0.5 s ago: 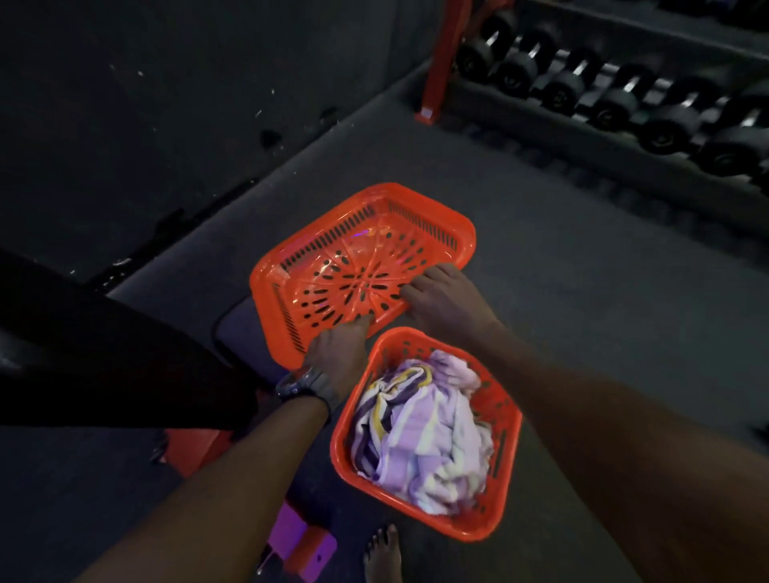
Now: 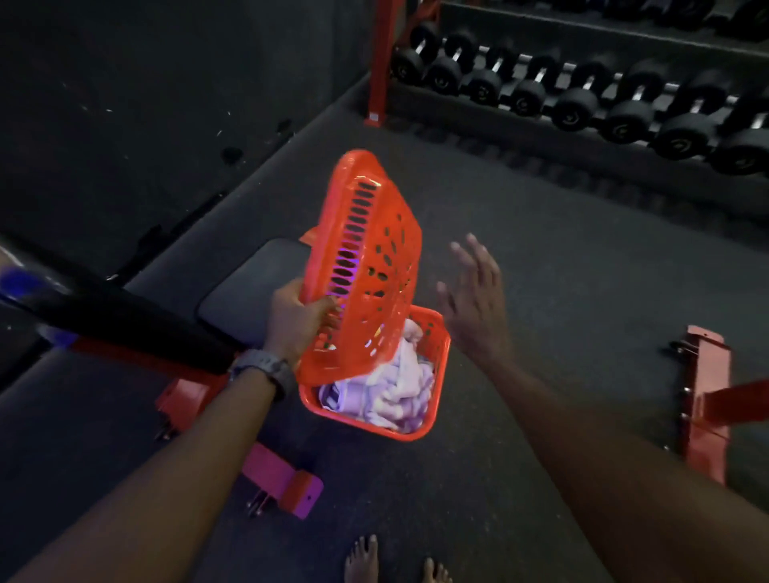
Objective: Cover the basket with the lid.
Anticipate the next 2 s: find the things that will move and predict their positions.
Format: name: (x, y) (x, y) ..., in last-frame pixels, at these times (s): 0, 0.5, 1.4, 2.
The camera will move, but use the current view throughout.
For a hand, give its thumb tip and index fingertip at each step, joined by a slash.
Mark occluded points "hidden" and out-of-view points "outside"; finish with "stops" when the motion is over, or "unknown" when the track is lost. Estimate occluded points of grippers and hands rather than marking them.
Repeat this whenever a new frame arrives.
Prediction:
orange perforated plastic lid: (364, 267) (372, 335) (370, 346) (375, 355)
left hand: (330, 298)/(328, 295) (281, 325)/(290, 327) (337, 350)/(330, 344) (337, 359)/(331, 340)
right hand: (451, 286)/(468, 255) (457, 334)/(460, 350) (412, 349)/(429, 360) (413, 364)/(434, 379)

